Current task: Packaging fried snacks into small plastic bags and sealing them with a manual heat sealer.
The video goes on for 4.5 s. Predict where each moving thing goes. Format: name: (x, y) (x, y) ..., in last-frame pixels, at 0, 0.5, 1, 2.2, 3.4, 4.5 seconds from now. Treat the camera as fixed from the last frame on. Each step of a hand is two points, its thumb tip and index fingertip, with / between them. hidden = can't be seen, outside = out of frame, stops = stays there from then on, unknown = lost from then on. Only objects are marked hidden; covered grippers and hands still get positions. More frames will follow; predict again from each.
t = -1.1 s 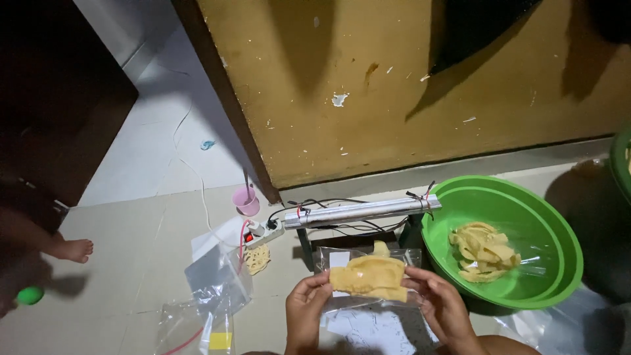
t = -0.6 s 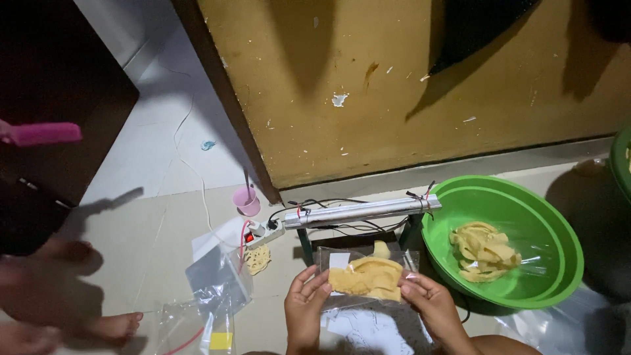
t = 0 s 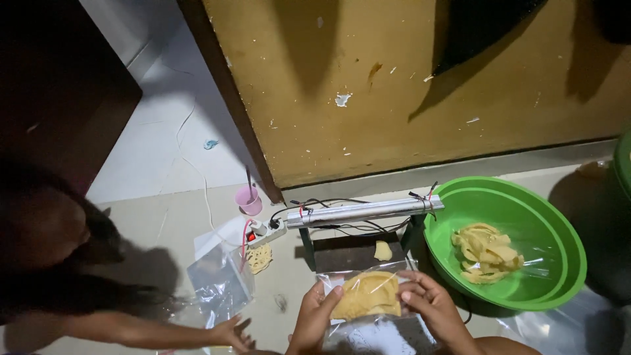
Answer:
clear plastic bag of fried snacks: (367, 295) (377, 305) (394, 290) outside outside outside
left hand: (339, 286)/(344, 278) (356, 298)/(351, 288) (348, 293)/(353, 285) (399, 353)/(372, 332) outside outside
right hand: (404, 294)/(399, 274) (407, 291)/(399, 275) (436, 280)/(426, 271) (458, 328)/(410, 281) outside/(425, 347) outside

